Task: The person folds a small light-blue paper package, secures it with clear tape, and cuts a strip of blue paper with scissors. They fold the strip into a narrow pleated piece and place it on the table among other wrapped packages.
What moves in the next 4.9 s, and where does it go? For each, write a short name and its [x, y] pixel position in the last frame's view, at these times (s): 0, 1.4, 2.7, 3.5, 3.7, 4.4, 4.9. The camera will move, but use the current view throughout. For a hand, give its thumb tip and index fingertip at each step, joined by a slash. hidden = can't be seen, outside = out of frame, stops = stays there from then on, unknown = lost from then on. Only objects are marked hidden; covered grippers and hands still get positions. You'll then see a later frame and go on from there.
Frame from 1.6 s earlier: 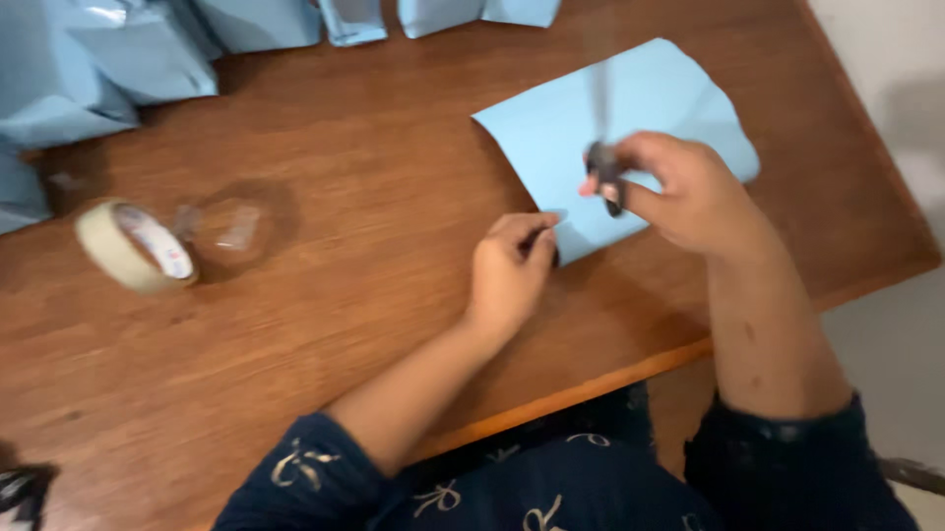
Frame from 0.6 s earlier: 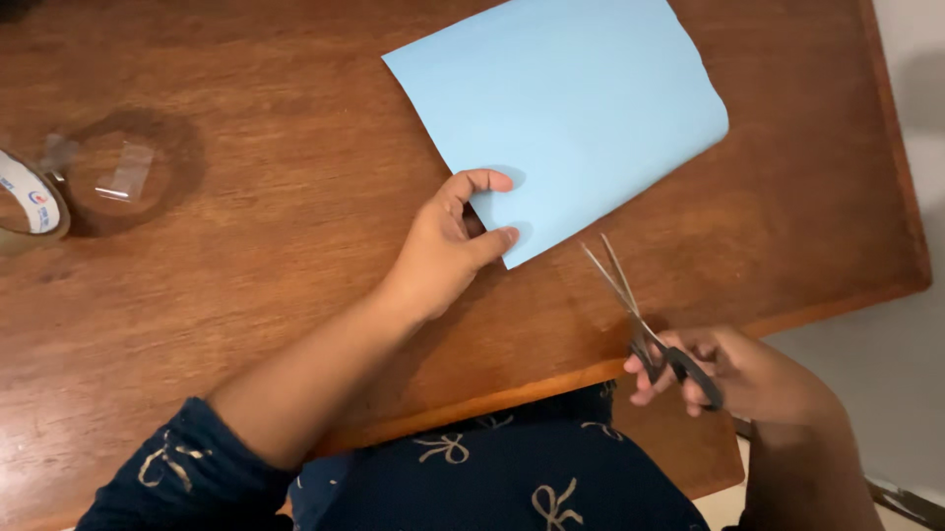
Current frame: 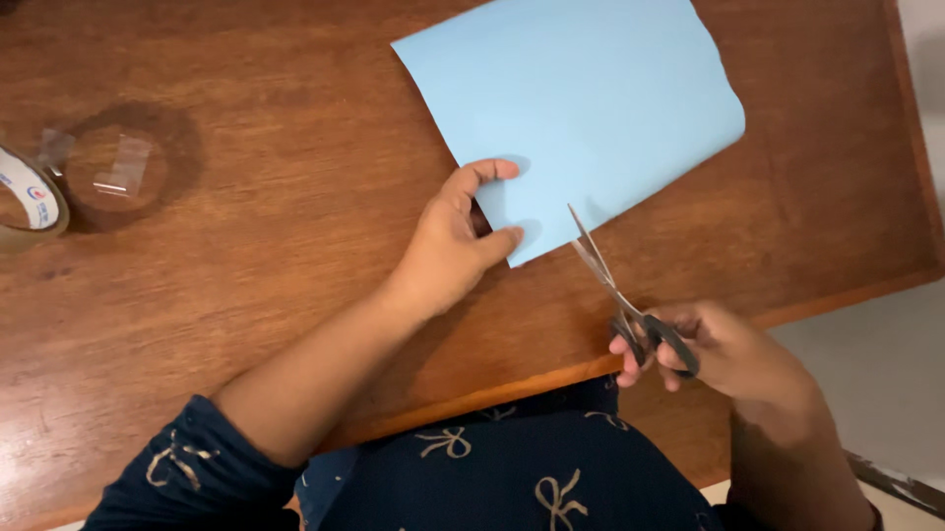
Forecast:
black-handled scissors: [620, 299] [606, 276] [591, 225] [585, 210] [585, 196] [578, 154] [594, 167]
large light-blue paper sheet: [573, 111] [604, 129] [625, 145] [621, 130] [618, 127] [633, 101] [642, 106]
left hand: [521, 234]/[513, 173] [535, 261]/[533, 194] [545, 283]/[548, 220] [548, 270]/[543, 210] [548, 266]/[541, 209] [556, 273]/[557, 212] [553, 255]/[544, 196]
right hand: [658, 353]/[629, 355] [627, 314]/[610, 336] [601, 247]/[591, 274] [600, 235]/[603, 264] [609, 213]/[612, 248] [569, 156]/[567, 190] [620, 182]/[603, 218]

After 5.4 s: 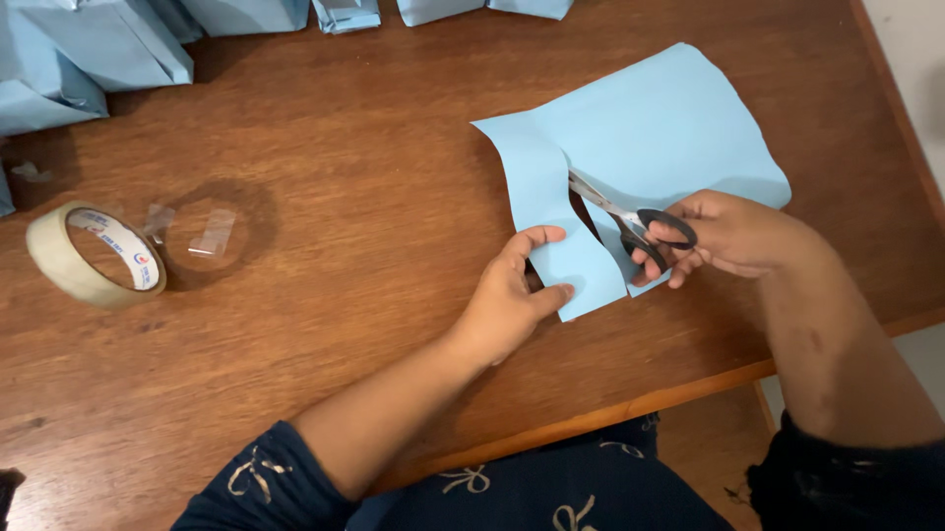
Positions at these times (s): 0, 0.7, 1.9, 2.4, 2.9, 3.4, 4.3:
black-handled scissors: [623, 217] [665, 231] [587, 181] [580, 174] [644, 159] [641, 188] [534, 276]
large light-blue paper sheet: [654, 152] [666, 140] [661, 154] [559, 282] stops
light-blue paper strip: hidden hidden [559, 215] [559, 218] [560, 216] [515, 240] [391, 308]
left hand: [574, 289]/[563, 236] [576, 294]/[561, 223] [582, 299]/[570, 228] [581, 303]/[569, 231] [571, 291]/[560, 211] [516, 304]/[505, 212] [407, 434]/[406, 395]
right hand: [653, 224]/[642, 255] [684, 246]/[685, 265] [592, 188]/[591, 224] [580, 181]/[586, 219] [654, 199]/[668, 191] [631, 220]/[644, 197] [452, 412]/[441, 402]

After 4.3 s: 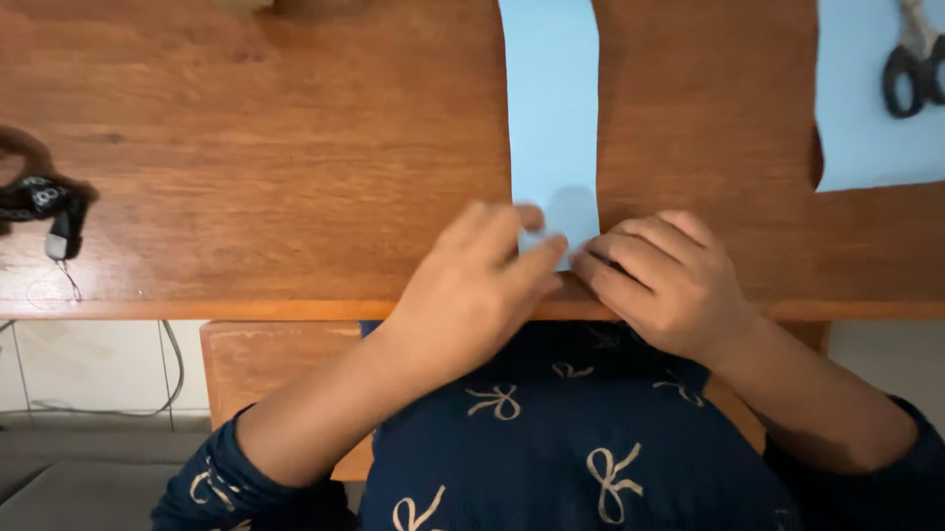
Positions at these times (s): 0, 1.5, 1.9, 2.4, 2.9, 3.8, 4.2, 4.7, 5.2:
light-blue paper strip: [554, 125] [550, 140] [550, 150] [550, 148] [553, 145] [552, 146] [539, 144] [550, 150] [553, 149]
left hand: [539, 276]/[557, 230] [531, 296]/[545, 252] [518, 300]/[526, 269] [527, 271]/[542, 251] [533, 273]/[548, 240] [536, 264]/[546, 242] [539, 270]/[551, 248] [515, 274]/[528, 266] [507, 268]/[524, 260]
right hand: [586, 268]/[579, 254] [585, 274]/[582, 268] [610, 280]/[604, 263] [597, 271]/[598, 256] [591, 267]/[591, 246] [590, 261]/[592, 248] [581, 276]/[579, 256] [597, 275]/[601, 266] [580, 274]/[590, 266]

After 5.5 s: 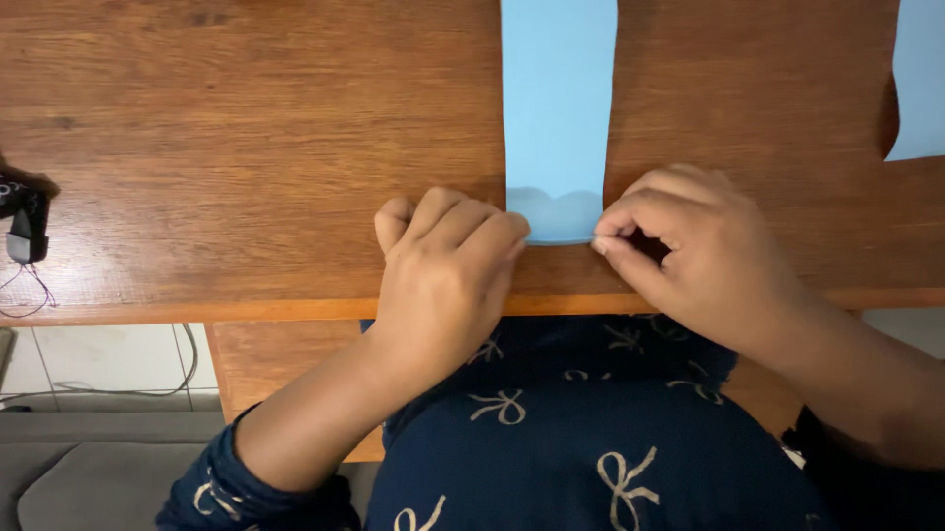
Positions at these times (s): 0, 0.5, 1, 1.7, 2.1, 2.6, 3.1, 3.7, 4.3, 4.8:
light-blue paper strip: [557, 115] [581, 118] [584, 120] [572, 113] [564, 104] [558, 103] [545, 98] [552, 101] [562, 109] [550, 103]
left hand: [507, 241]/[522, 232] [504, 242]/[525, 236] [521, 245]/[513, 240] [494, 264]/[501, 243] [510, 242]/[523, 208] [504, 232]/[525, 195] [506, 231]/[524, 205] [512, 243]/[538, 228] [515, 241]/[532, 232] [520, 222]/[516, 230]
right hand: [594, 243]/[607, 240] [597, 254]/[601, 253] [593, 252]/[620, 260] [613, 268]/[600, 246] [581, 237]/[583, 214] [574, 229]/[575, 199] [572, 231]/[570, 216] [559, 244]/[560, 232] [592, 245]/[595, 238] [586, 221]/[594, 214]

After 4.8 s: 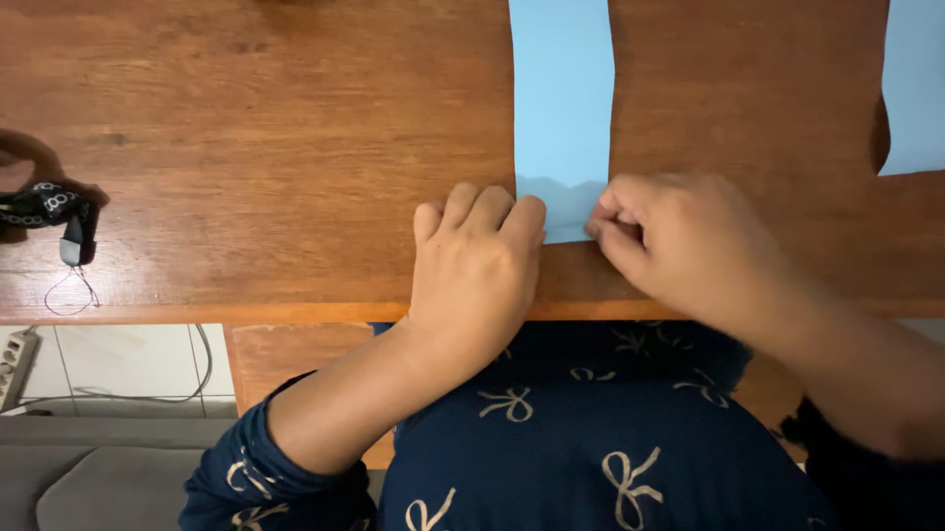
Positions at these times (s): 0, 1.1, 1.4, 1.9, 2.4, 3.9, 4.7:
light-blue paper strip: [563, 118] [569, 117] [567, 111] [561, 113] [565, 115] [627, 47] [636, 79]
left hand: [532, 230]/[528, 237] [540, 242]/[548, 206] [534, 244]/[546, 207] [540, 233]/[542, 207] [536, 245]/[539, 198] [607, 173]/[617, 141] [608, 179]/[567, 172]
right hand: [597, 231]/[604, 224] [588, 249]/[584, 225] [579, 237]/[581, 222] [581, 241]/[585, 208] [584, 228]/[579, 199] [645, 149]/[675, 134] [673, 177]/[697, 167]

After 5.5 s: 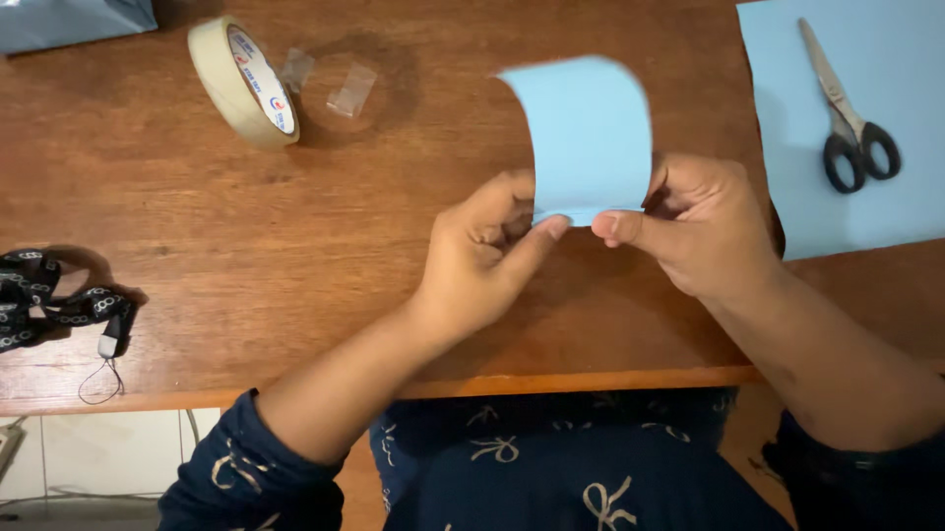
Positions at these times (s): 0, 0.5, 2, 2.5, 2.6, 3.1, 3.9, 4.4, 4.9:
light-blue paper strip: [588, 140] [583, 155] [583, 271] [587, 279] [589, 300] [568, 304] [569, 330] [575, 191] [582, 182]
left hand: [562, 225]/[569, 188] [554, 228]/[557, 228] [541, 232]/[547, 226] [551, 229]/[561, 204] [553, 232]/[562, 205] [562, 240]/[561, 215] [569, 252]/[567, 247] [549, 223]/[551, 167] [570, 278]/[556, 243]
right hand: [603, 220]/[618, 212] [609, 231]/[612, 216] [593, 247]/[595, 237] [594, 219]/[603, 217] [596, 223]/[600, 221] [584, 242]/[591, 219] [580, 252]/[602, 244] [617, 227]/[623, 228] [598, 250]/[619, 235]

